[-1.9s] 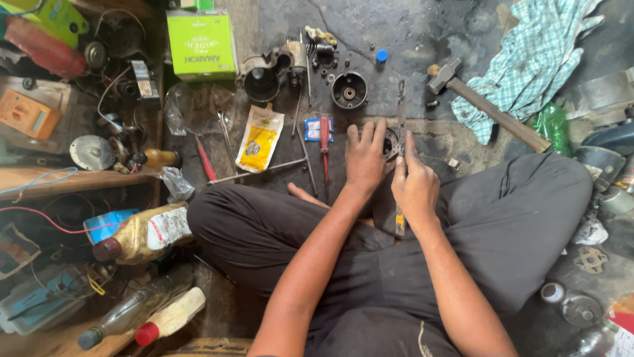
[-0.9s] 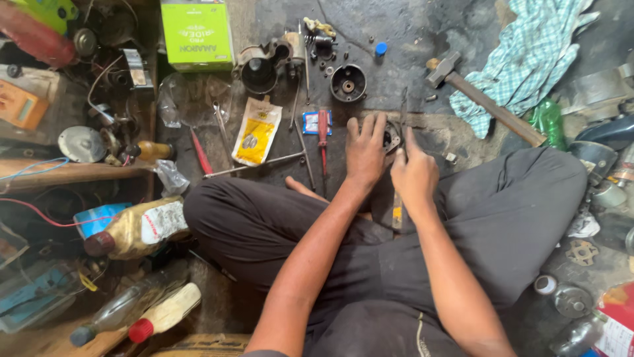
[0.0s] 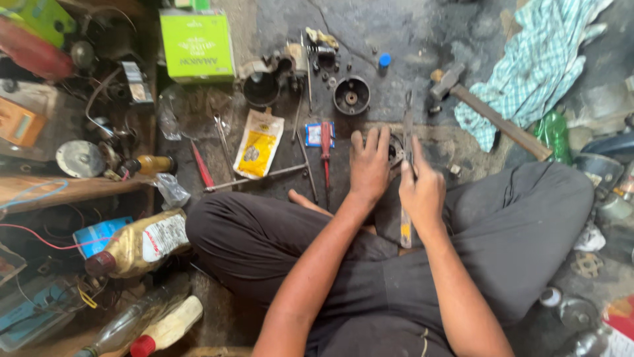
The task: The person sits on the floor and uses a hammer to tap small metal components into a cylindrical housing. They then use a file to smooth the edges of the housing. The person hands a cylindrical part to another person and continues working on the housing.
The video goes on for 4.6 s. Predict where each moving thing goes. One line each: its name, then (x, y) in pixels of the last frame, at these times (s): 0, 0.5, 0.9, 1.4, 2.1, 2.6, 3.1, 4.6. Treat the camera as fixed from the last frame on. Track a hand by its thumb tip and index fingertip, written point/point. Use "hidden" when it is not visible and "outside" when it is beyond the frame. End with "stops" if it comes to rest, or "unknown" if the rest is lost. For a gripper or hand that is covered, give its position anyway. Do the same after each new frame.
flat metal file blade with yellow patch: (407, 170) (407, 172) (406, 174) (408, 164) (406, 177) (406, 167) (404, 182) (408, 161)

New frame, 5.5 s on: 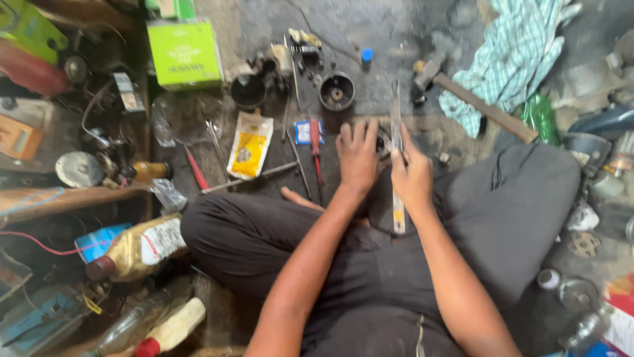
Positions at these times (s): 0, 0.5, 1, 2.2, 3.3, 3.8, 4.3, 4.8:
flat metal file blade with yellow patch: (397, 158) (400, 177) (398, 168) (399, 179) (400, 186) (394, 172) (397, 173) (396, 184)
right hand: (398, 161)/(405, 135) (396, 164)/(401, 136) (396, 169)/(401, 138) (396, 172)/(399, 140) (396, 171)/(400, 140) (394, 177)/(399, 147) (393, 168)/(398, 138) (394, 171)/(396, 141)

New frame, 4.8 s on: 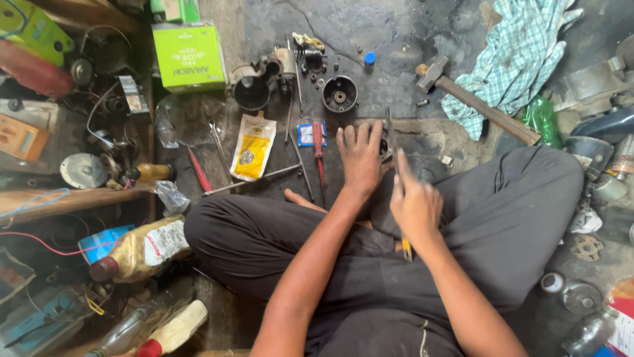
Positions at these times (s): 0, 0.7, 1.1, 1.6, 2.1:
flat metal file blade with yellow patch: (398, 184) (400, 185) (399, 182) (400, 166) (405, 179)

